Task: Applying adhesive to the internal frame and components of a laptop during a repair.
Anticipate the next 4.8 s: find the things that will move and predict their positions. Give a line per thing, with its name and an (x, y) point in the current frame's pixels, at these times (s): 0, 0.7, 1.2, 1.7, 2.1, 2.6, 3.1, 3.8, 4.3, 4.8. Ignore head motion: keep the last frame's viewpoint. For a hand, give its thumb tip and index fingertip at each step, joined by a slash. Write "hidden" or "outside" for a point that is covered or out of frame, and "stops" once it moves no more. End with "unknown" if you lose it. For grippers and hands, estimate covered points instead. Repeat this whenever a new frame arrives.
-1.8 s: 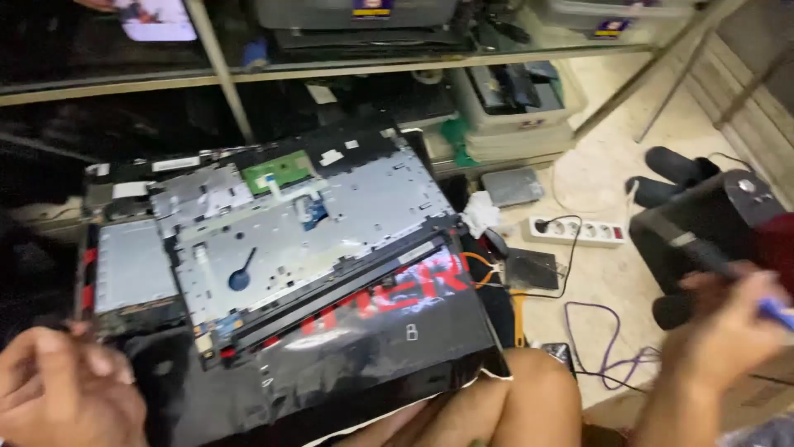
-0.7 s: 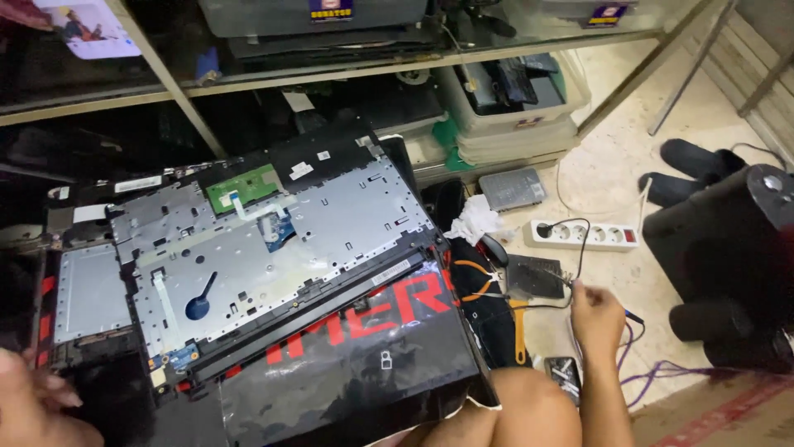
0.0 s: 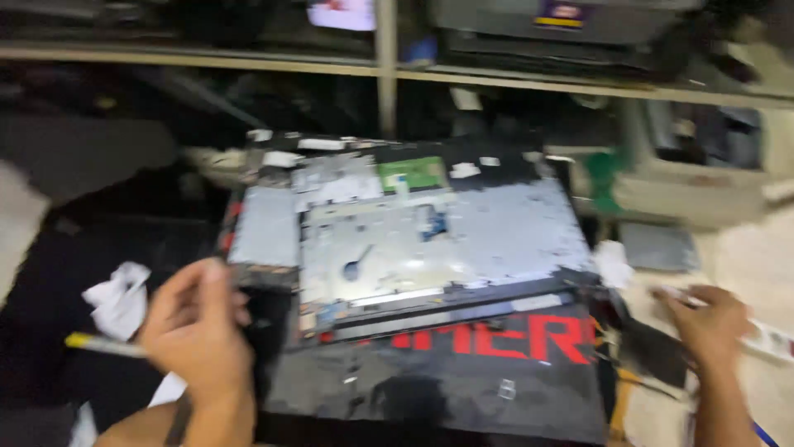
small white glue bottle: (689, 299) (382, 330) (315, 271) (322, 279) stops
left hand: (213, 268)/(207, 266) (197, 316)/(204, 312) (191, 307)/(202, 307) (201, 307)/(212, 305) stops
right hand: (657, 292)/(685, 294) (375, 356)/(373, 327) (310, 285)/(307, 267) (320, 282)/(311, 247) (314, 289)/(307, 251) stops

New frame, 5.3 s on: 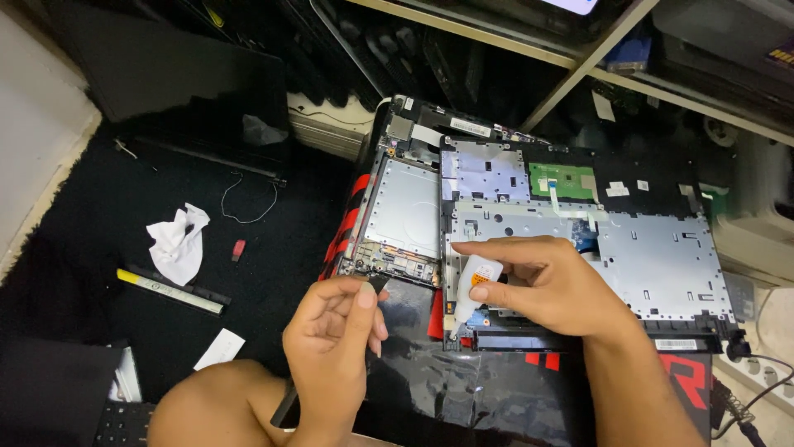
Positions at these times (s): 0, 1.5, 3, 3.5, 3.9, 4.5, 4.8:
small white glue bottle: (475, 286) (475, 285) (475, 285) (475, 286) (476, 286) (475, 288) (521, 248)
right hand: (473, 291)/(458, 248) (473, 291)/(458, 247) (474, 291)/(459, 246) (474, 292)/(460, 247) (475, 292)/(460, 247) (476, 293)/(463, 249) (526, 250)/(512, 213)

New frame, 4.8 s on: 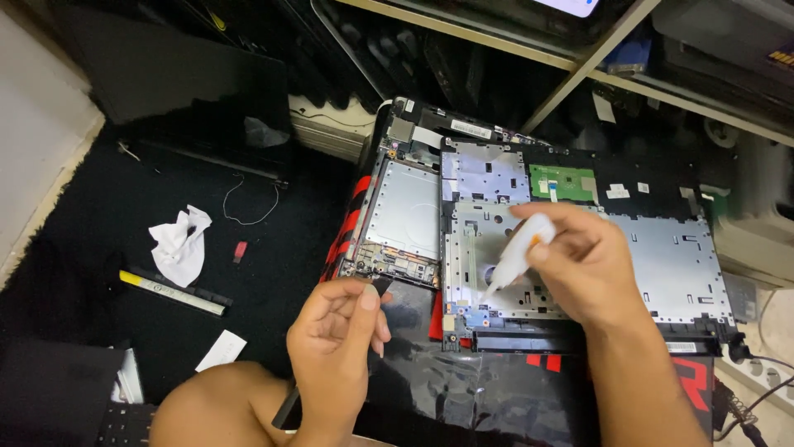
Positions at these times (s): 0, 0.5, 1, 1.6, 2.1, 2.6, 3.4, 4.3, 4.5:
small white glue bottle: (521, 250) (590, 210) (583, 320) outside outside outside outside outside outside
small black plastic piece: (381, 284) (405, 290) (418, 332) hidden hidden (426, 356) stops
left hand: (371, 294)/(376, 294) (391, 298)/(394, 298) (409, 337)/(406, 339) outside/(506, 444) outside outside outside outside outside
right hand: (526, 252)/(512, 215) (594, 225)/(609, 205) (573, 336)/(580, 311) outside outside outside outside outside outside

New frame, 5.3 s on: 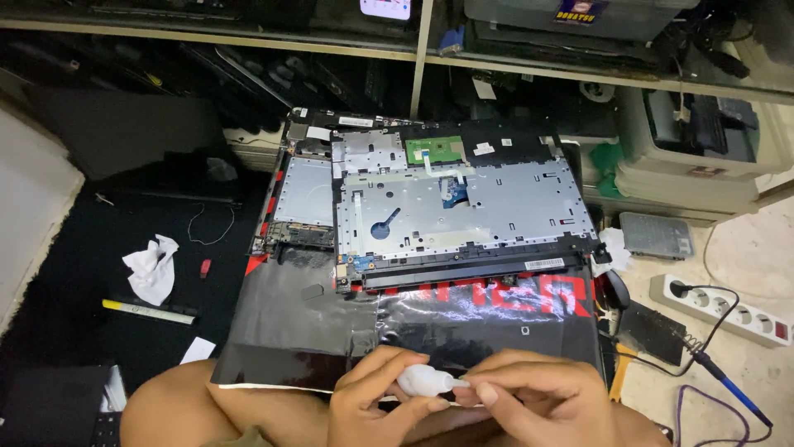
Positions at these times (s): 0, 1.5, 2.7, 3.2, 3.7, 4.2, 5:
small white glue bottle: (428, 381) (423, 388) (422, 365) (418, 368) (431, 374) (394, 322) (410, 314)
left hand: (445, 395)/(430, 366) (437, 399)/(429, 369) (434, 381)/(429, 348) (420, 385)/(429, 354) (433, 386)/(452, 367) (412, 335)/(396, 321) (433, 325)/(427, 325)
right hand: (479, 387)/(460, 384) (485, 382)/(473, 377) (487, 344)/(466, 344) (490, 390)/(483, 375) (476, 349)/(474, 346) (707, 289)/(699, 300) (605, 332)/(604, 324)

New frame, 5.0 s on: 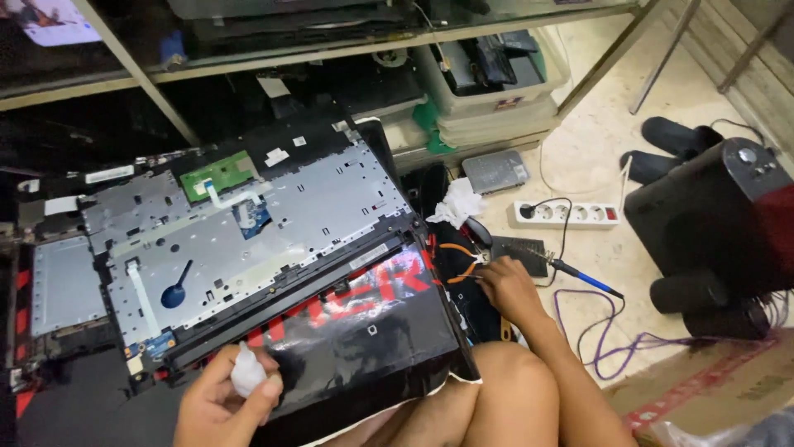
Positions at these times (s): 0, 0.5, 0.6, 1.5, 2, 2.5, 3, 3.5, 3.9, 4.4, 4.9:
metal tweezers: hidden (516, 266) (532, 265) (343, 356) (333, 373) (336, 370) (334, 380) (309, 391) (357, 353) (331, 376) (345, 361)
left hand: (278, 371)/(273, 373) (273, 372)/(261, 364) (265, 372)/(259, 368) (263, 379)/(273, 343) (265, 371)/(270, 347) (266, 371)/(274, 344) (256, 369)/(273, 350) (254, 367)/(274, 348) (261, 370)/(279, 347) (259, 366)/(274, 342) (266, 365)/(279, 342)
right hand: (477, 280)/(474, 273) (521, 262)/(520, 252) (545, 252)/(547, 247) (304, 340)/(307, 342) (289, 359)/(304, 362) (295, 359)/(312, 358) (286, 360)/(305, 367) (277, 370)/(283, 376) (326, 305)/(340, 335) (289, 348)/(293, 350) (297, 342)/(307, 341)

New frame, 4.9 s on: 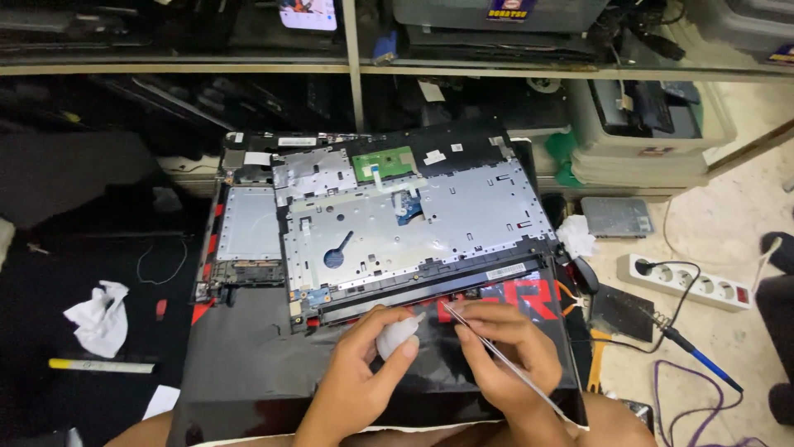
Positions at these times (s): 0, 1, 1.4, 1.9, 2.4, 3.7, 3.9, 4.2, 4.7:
metal tweezers: (506, 360) (469, 381) (474, 380) (468, 383) (451, 376) (442, 375) (441, 376) (436, 377) (446, 370)
right hand: (459, 328)/(472, 330) (441, 356)/(450, 359) (439, 353)/(452, 361) (434, 354)/(445, 367) (423, 340)/(429, 369) (413, 331)/(413, 348) (412, 330)/(412, 348) (407, 345)/(415, 333) (419, 338)/(426, 349)

